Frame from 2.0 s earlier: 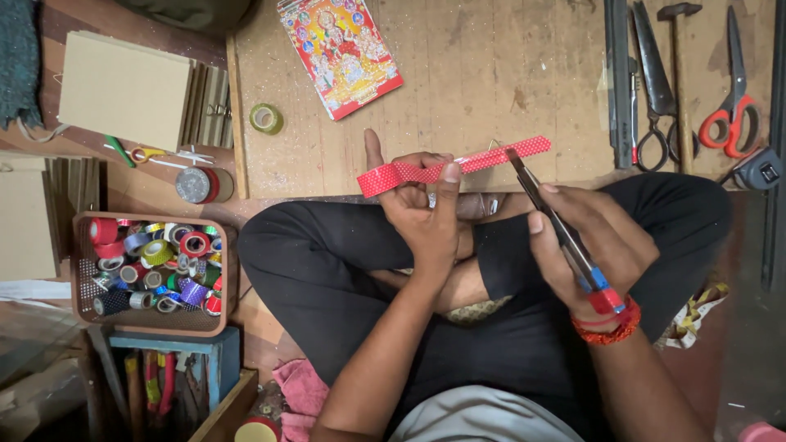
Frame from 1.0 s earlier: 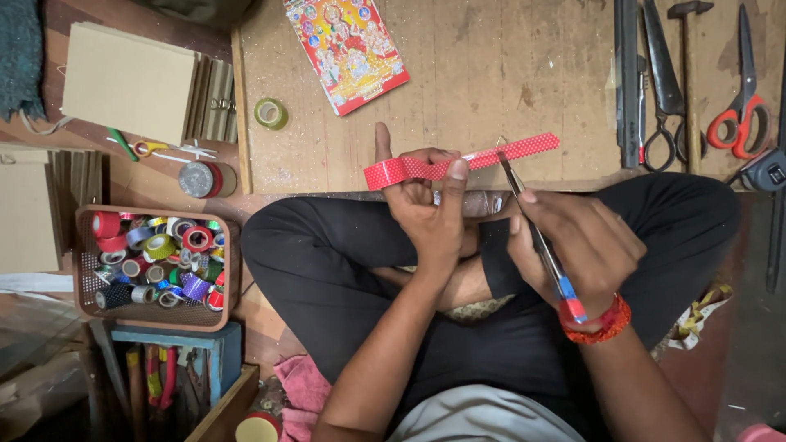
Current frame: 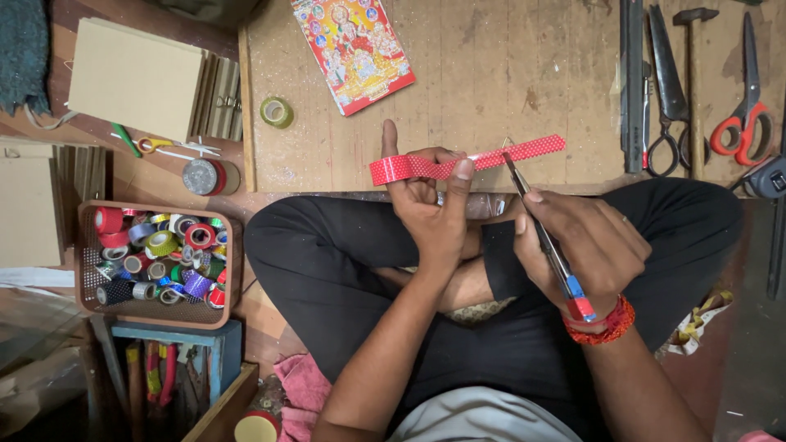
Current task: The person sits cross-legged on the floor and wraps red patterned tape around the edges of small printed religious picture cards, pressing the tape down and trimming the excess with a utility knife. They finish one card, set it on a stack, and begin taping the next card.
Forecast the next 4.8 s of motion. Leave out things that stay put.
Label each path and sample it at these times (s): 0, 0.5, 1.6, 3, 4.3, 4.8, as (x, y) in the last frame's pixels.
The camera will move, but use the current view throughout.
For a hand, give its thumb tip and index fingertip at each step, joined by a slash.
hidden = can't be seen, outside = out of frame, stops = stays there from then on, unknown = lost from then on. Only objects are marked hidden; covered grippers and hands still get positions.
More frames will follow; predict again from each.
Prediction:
red polka-dot tape roll: (391, 169) (390, 168) (386, 149) (391, 159) (391, 166) (391, 167)
blue and red utility knife: (549, 238) (547, 237) (557, 100) stops
red-edged deity picture card: (500, 157) (499, 157) (498, 162) (469, 172) (492, 174) (487, 177)
right hand: (525, 211)/(534, 196) (525, 211)/(532, 197) (523, 180)/(525, 156) (469, 181)/(456, 159) (503, 186)/(509, 151) (512, 187)/(509, 179)

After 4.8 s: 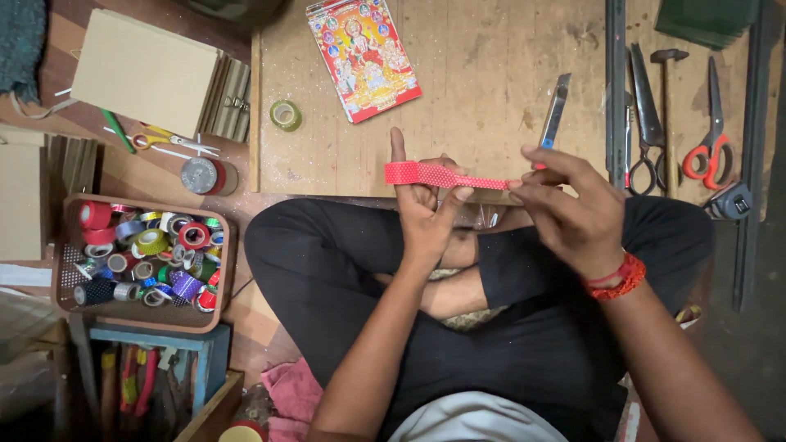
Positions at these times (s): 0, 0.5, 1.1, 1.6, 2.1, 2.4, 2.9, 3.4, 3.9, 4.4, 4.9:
red polka-dot tape roll: (402, 173) (402, 174) (469, 159) (384, 169) (387, 169) (395, 172) (397, 171) (395, 173) (388, 196) (387, 197) (389, 208)
red-edged deity picture card: (495, 185) (500, 187) (483, 224) (472, 226) (476, 227) (480, 227) (479, 225) (475, 228) (476, 239) (499, 238) (456, 243)
left hand: (469, 185)/(394, 136) (469, 187)/(395, 136) (488, 208)/(470, 152) (421, 178)/(386, 146) (428, 181)/(387, 144) (432, 182)/(391, 146) (430, 176)/(389, 144) (419, 177)/(386, 147) (441, 199)/(379, 169) (431, 198)/(385, 172) (420, 220)/(389, 188)
right hand: (520, 195)/(518, 187) (514, 201)/(508, 178) (487, 223)/(485, 204) (498, 234)/(498, 222) (499, 235)/(500, 222) (537, 205)/(527, 203) (533, 225)/(512, 191) (436, 189)/(447, 188) (468, 204)/(480, 207) (451, 245)/(448, 203) (494, 253)/(492, 218)

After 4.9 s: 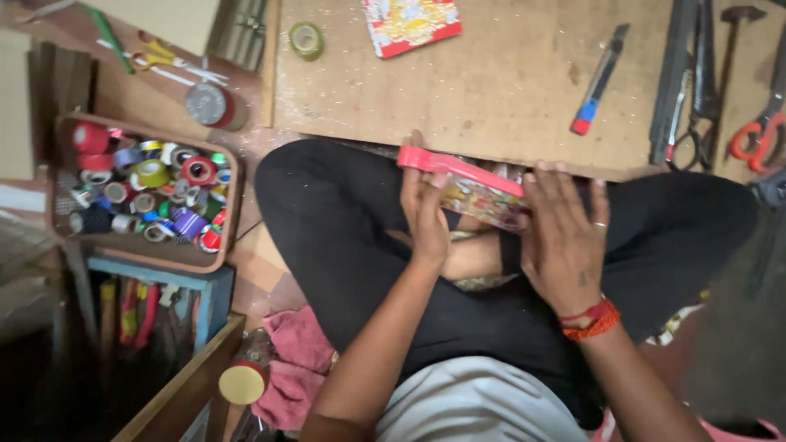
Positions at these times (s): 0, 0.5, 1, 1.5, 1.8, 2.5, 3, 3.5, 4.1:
red polka-dot tape roll: (414, 157) (417, 157) (425, 154) (583, 154) (478, 114) (465, 127) (492, 104) (491, 102) (485, 106)
red-edged deity picture card: (484, 200) (502, 201) (512, 208) (543, 213) (528, 194) (529, 195) (540, 187) (529, 189) (529, 193)
left hand: (448, 172)/(416, 135) (454, 175)/(419, 137) (465, 173)/(426, 129) (558, 204)/(566, 163) (506, 128)/(482, 78) (506, 143)/(471, 92) (532, 127)/(505, 74) (530, 125)/(512, 71) (492, 116)/(499, 74)
right hand: (525, 214)/(530, 175) (467, 182)/(455, 155) (566, 217)/(570, 207) (533, 215)/(536, 200) (539, 211)/(543, 191) (542, 209)/(546, 191) (563, 198)/(570, 177) (583, 204)/(579, 170) (505, 136)/(506, 116)

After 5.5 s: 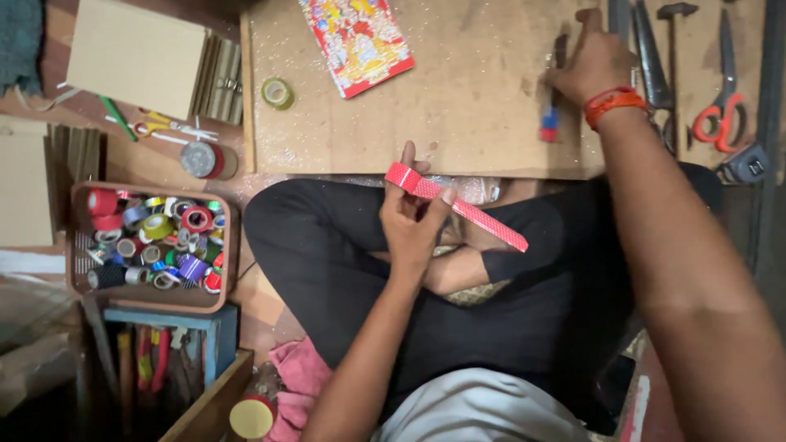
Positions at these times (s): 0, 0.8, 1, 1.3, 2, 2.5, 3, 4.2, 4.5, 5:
red polka-dot tape roll: (403, 177) (405, 175) (405, 174) (406, 173) (413, 190) (411, 187) (399, 181) (362, 162) (326, 114) (324, 120)
blue and red utility knife: (554, 92) (523, 114) (517, 112) (517, 105) (523, 118) (538, 108) stops
red-edged deity picture card: (481, 225) (475, 226) (475, 225) (478, 224) (489, 222) (472, 214) (486, 222) (447, 191) outside hidden
left hand: (453, 193)/(407, 147) (459, 209)/(397, 145) (459, 209)/(401, 147) (460, 206)/(405, 151) (465, 204)/(413, 157) (467, 209)/(408, 156) (453, 200)/(404, 153) (379, 158)/(369, 137) (370, 127)/(344, 106) (296, 116)/(263, 92)
right hand: (535, 69)/outside (465, 194)/(433, 173) (464, 195)/(432, 172) (466, 181)/(440, 161) (530, 137)/(509, 113) (477, 218)/(459, 187) (518, 233)/(524, 218) (475, 223)/(482, 195) (563, 37)/(564, 24) outside

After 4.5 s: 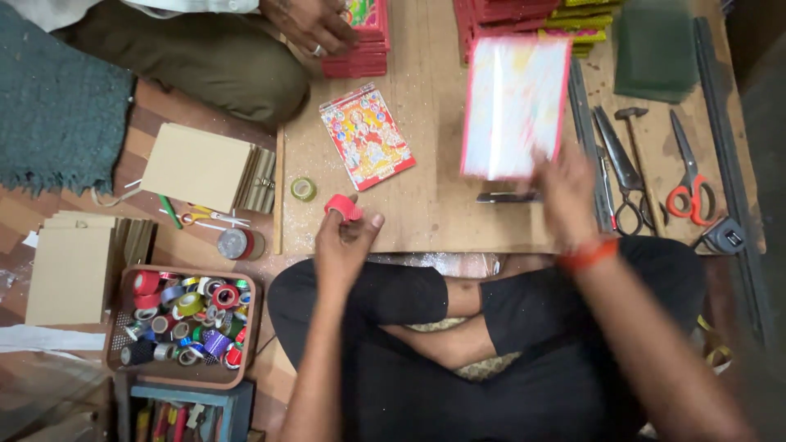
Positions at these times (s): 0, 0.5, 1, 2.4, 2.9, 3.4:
blue and red utility knife: (516, 198) (516, 198) (523, 185) (557, 168) stops
plain cardboard backing sheet: (196, 167) (196, 167) (191, 169) (475, 212) stops
red and yellow goddess print: (367, 138) (367, 138) (367, 138) (370, 131) (416, 223) (445, 232)
left hand: (379, 219)/(357, 201) (317, 211)/(292, 192) (192, 181)/(169, 187) (353, 159)/(336, 140) (380, 183)/(386, 175) (392, 234)/(386, 197)
right hand: (531, 146)/(531, 137) (554, 48)/(559, 27) (535, 190)/(540, 177) unknown

